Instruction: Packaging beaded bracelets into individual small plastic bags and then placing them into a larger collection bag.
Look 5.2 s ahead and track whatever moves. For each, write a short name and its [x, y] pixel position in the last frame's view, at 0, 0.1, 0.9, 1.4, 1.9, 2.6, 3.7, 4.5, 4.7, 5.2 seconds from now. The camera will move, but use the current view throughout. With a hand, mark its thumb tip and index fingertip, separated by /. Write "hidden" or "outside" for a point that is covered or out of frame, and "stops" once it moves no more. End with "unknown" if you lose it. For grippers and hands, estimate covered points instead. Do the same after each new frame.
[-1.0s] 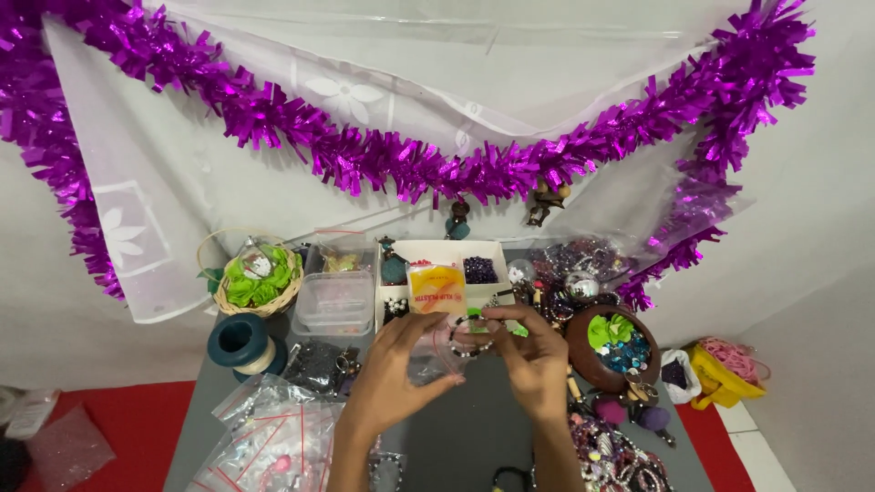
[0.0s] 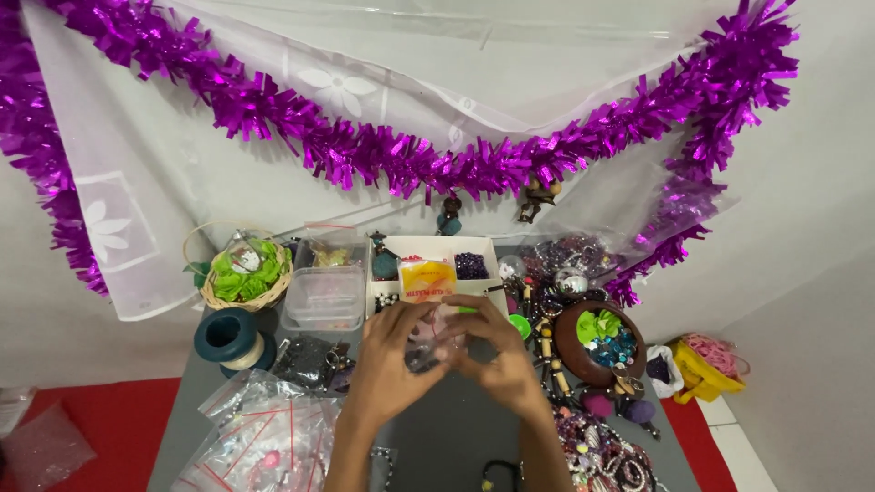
black and silver beaded bracelet: [440, 348] [440, 351] [427, 319] [414, 312] [417, 313] [422, 318] [438, 332] [436, 342] [440, 344] [429, 330]
small clear zip bag: [432, 342] [434, 342] [445, 307] [435, 300] [438, 301] [443, 306] [455, 317] [455, 330] [456, 331] [446, 316]
left hand: [453, 362]/[435, 307] [461, 373]/[433, 299] [405, 323]/[408, 313] [394, 316]/[393, 309] [398, 319]/[400, 311] [401, 322]/[404, 311] [417, 340]/[421, 325] [414, 346]/[422, 334] [419, 349]/[425, 338] [406, 337]/[411, 324]
right hand: [437, 352]/[437, 339] [442, 345]/[439, 340] [489, 306]/[490, 305] [484, 301]/[481, 308] [498, 298]/[486, 303] [492, 300]/[483, 307] [498, 304]/[499, 309] [500, 296]/[495, 303] [501, 298]/[502, 309] [490, 303]/[486, 304]

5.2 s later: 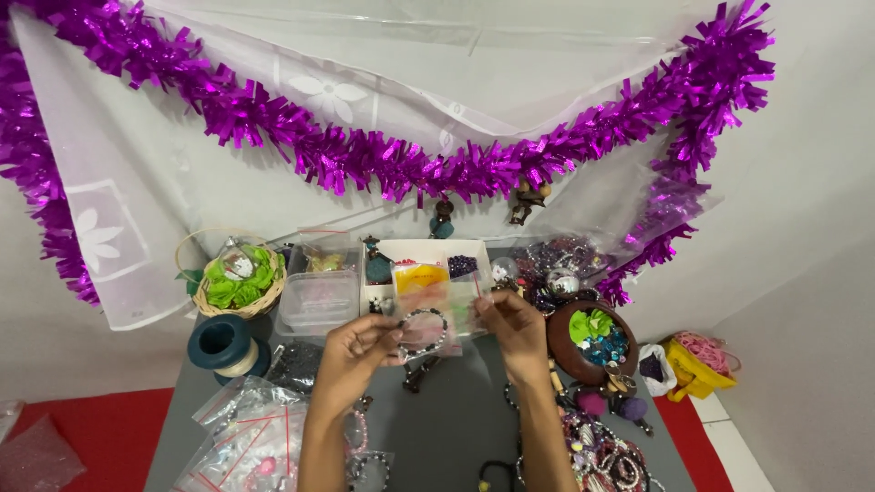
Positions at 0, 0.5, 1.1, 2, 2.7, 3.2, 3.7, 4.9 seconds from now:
black and silver beaded bracelet: [422, 332] [433, 366] [435, 374] [433, 363] [436, 379] [429, 376] [435, 375] [467, 327]
small clear zip bag: [439, 318] [430, 349] [437, 358] [442, 344] [437, 361] [436, 361] [441, 360] [444, 323]
left hand: [400, 339]/[405, 327] [445, 352]/[440, 318] [430, 345]/[424, 335] [474, 357]/[452, 315] [443, 353]/[431, 324] [427, 352]/[402, 331] [426, 345]/[415, 332] [423, 332]/[422, 319]
right hand: [482, 304]/[478, 305] [451, 343]/[452, 342] [453, 346]/[463, 340] [469, 338]/[462, 327] [455, 342]/[460, 341] [478, 342]/[476, 337] [484, 344]/[477, 345] [482, 317]/[483, 299]

